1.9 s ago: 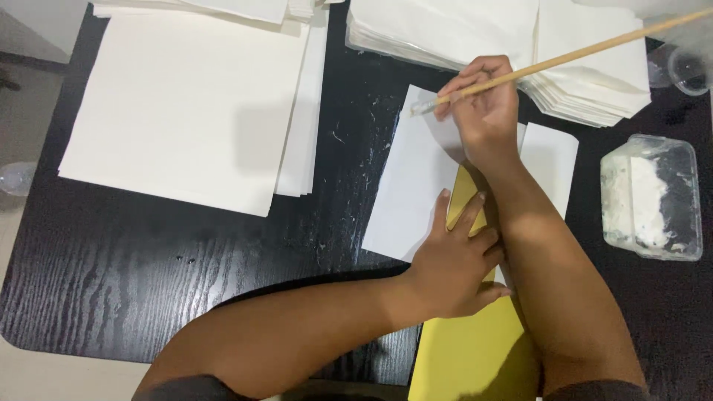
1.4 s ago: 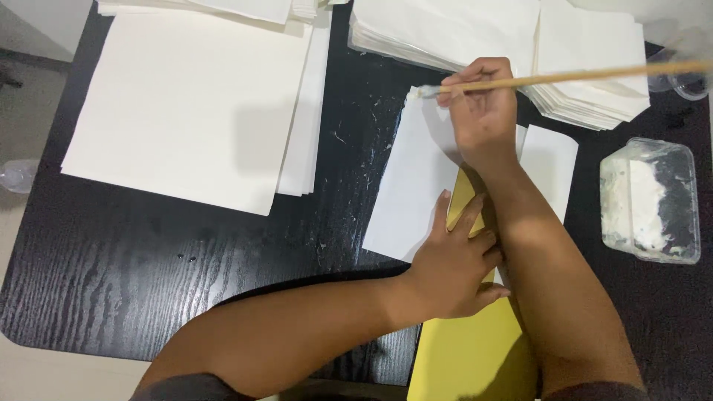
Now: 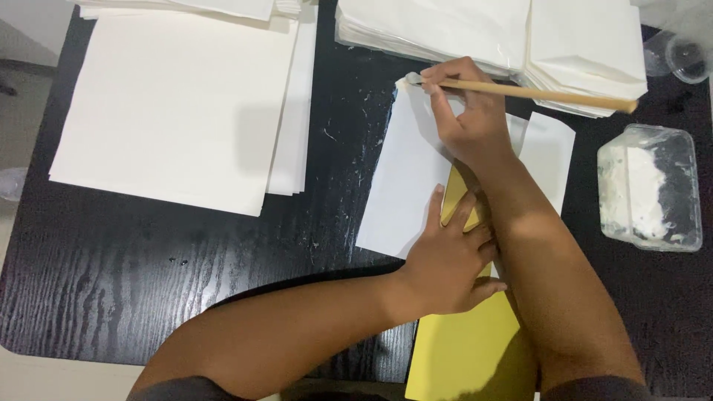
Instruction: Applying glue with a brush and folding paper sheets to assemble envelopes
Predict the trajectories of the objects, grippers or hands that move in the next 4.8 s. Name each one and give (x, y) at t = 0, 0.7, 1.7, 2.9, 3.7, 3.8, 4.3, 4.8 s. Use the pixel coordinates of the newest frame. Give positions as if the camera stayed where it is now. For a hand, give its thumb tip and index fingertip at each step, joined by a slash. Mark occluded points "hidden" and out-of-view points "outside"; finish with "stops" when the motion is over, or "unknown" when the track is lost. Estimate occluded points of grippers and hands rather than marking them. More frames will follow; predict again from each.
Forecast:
wooden glue brush: (521, 92) (555, 118) (601, 159) (691, 146) (689, 202) stops
white paper sheet: (437, 167) (437, 167) (437, 167) (437, 167) (384, 147) (380, 146) (372, 152) (362, 148)
left hand: (505, 287)/(503, 237) (506, 285)/(503, 240) (506, 289)/(518, 234) (509, 288)/(527, 239) (508, 291)/(509, 243) (509, 291)/(508, 242) (491, 128)/(475, 97) (486, 79)/(422, 71)
right hand: (430, 86)/(428, 82) (461, 76)/(460, 77) (476, 108)/(497, 82) (670, 175)/(709, 134) (498, 172)/(527, 131) stops

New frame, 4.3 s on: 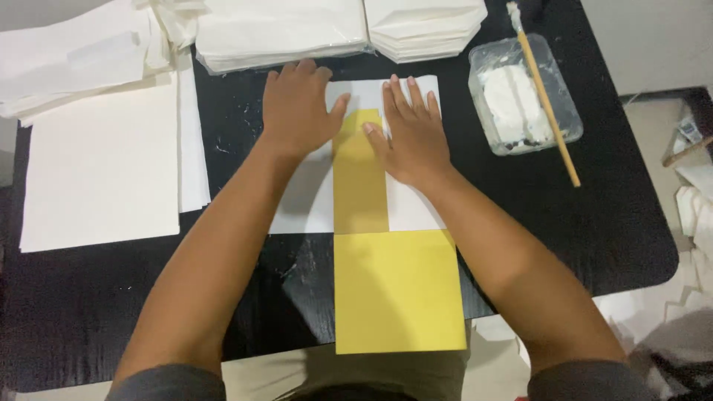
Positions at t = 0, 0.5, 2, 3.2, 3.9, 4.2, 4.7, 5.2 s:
white paper sheet: (330, 158) (321, 157) (333, 147) (394, 149) (392, 148) stops
left hand: (346, 96)/(327, 76) (330, 58)/(282, 71) (285, 137)/(267, 102) (342, 246)/(274, 173) (311, 215)/(326, 201) (325, 217)/(293, 172) (352, 210)/(324, 160) (377, 213)/(373, 169)
right hand: (369, 127)/(385, 85) (369, 131)/(388, 88) (366, 125)/(380, 84) (378, 112)/(389, 72) (379, 112)/(388, 85) (393, 111)/(391, 79) (401, 115)/(400, 70) (413, 116)/(404, 68)

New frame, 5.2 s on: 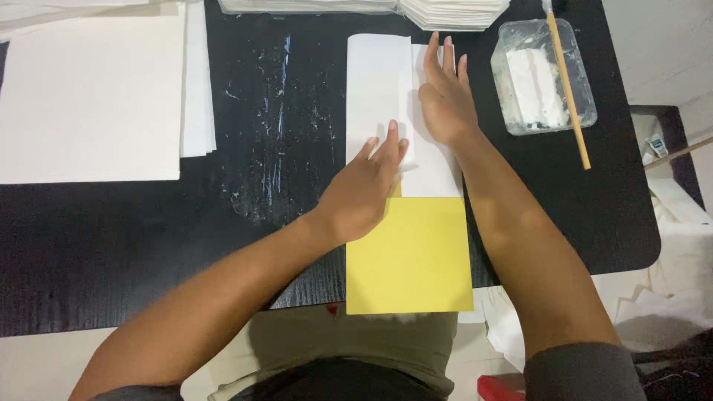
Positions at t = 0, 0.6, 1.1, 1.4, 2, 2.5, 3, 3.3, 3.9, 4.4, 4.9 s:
white paper sheet: (402, 117) (407, 116) (407, 116) (408, 118) (408, 125) (409, 118) (404, 131) (404, 131) (403, 125) (401, 123) (379, 99)
yellow envelope template: (405, 204) (405, 204) (405, 204) (405, 204) (405, 204) (405, 204) (405, 204) (405, 204) (405, 216) (407, 217) (390, 192)
left hand: (394, 179)/(399, 130) (408, 220)/(414, 165) (414, 215)/(409, 163) (422, 160)/(416, 112) (424, 77)/(422, 46) (428, 211)/(423, 155) (366, 239)/(382, 201) (365, 136)/(374, 108) (358, 145)/(358, 113) (407, 271)/(423, 173) (386, 231)/(393, 159)
right hand: (435, 87)/(431, 36) (432, 84)/(432, 36) (425, 79)/(431, 35) (432, 59)/(435, 31) (451, 56)/(448, 24) (461, 51)/(463, 21) (432, 59)/(451, 25) (426, 64)/(434, 31) (411, 78)/(413, 36) (424, 73)/(418, 69) (403, 95)/(398, 71)

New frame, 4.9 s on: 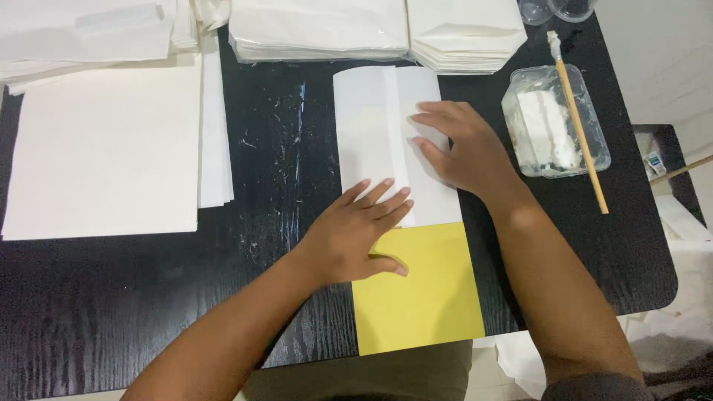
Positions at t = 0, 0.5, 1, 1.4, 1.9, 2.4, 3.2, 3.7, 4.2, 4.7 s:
white paper sheet: (396, 147) (399, 148) (400, 149) (400, 149) (399, 150) (389, 157) (375, 158) (376, 155) stops
yellow envelope template: (405, 234) (405, 231) (401, 231) (401, 231) (401, 231) (401, 231) (390, 239) stops
left hand: (407, 279)/(410, 204) (397, 174)/(398, 131) (406, 153)/(402, 107) (411, 247)/(414, 200) (407, 109)/(396, 77) (400, 308)/(404, 258) (361, 148)/(351, 120) (386, 196)/(394, 169) (392, 145)/(385, 108) (406, 271)/(404, 204)
right hand: (418, 141)/(412, 118) (413, 144)/(406, 110) (418, 138)/(410, 106) (417, 137)/(409, 106) (420, 138)/(411, 106) (408, 142)/(400, 110) (389, 143)/(389, 110) (420, 123)/(413, 115) (419, 128)/(412, 117) (416, 133)/(408, 114)

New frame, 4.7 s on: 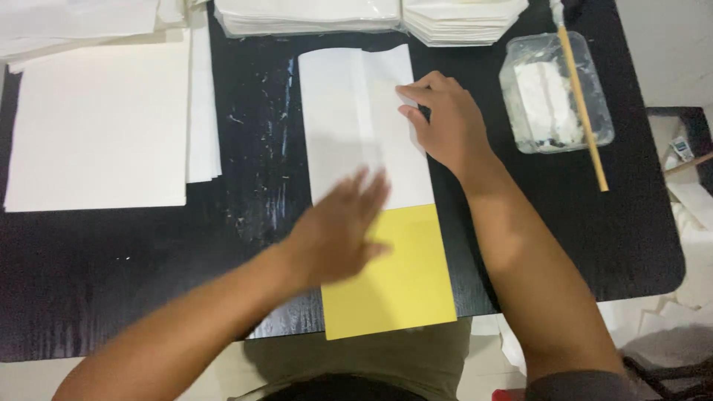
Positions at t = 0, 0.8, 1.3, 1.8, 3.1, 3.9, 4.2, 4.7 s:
left hand: (391, 249)/(391, 182) (339, 107)/(321, 89) (336, 112)/(319, 93) (341, 113)/(319, 92) (343, 104)/(331, 90) (345, 141)/(349, 129) (372, 138)/(360, 80) (398, 104)/(382, 115)
right hand: (406, 110)/(397, 90) (386, 110)/(384, 88) (379, 108)/(381, 88) (378, 107)/(382, 83) (379, 106)/(391, 77) (401, 124)/(377, 97) (389, 132)/(400, 61) (395, 121)/(414, 62)

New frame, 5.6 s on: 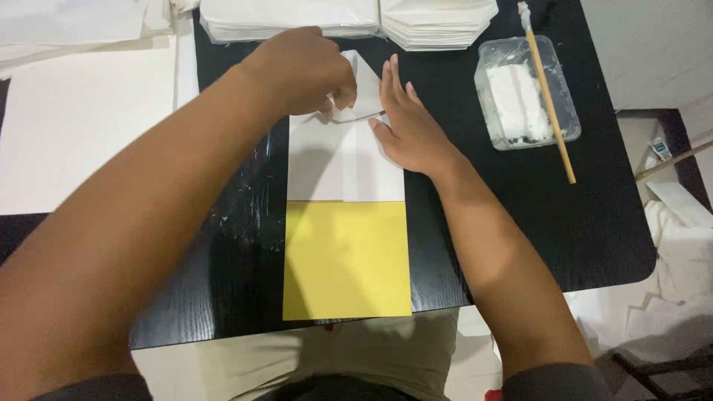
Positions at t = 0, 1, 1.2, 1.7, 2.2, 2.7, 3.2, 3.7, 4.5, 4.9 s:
left hand: (322, 115)/(332, 108) (320, 85)/(325, 105) (319, 98)/(341, 106) (326, 98)/(343, 105) (357, 122)/(345, 111) (354, 114)/(352, 118) (360, 113)/(354, 117) (333, 109)/(317, 71) (345, 103)/(347, 109) (361, 124)/(342, 129)
right hand: (372, 119)/(386, 64) (370, 121)/(385, 64) (369, 121)/(383, 66) (369, 123)/(383, 68) (368, 121)/(382, 66) (367, 121)/(382, 66) (366, 121)/(381, 65) (372, 121)/(373, 73) (374, 91)/(380, 56) (371, 97)/(376, 66)

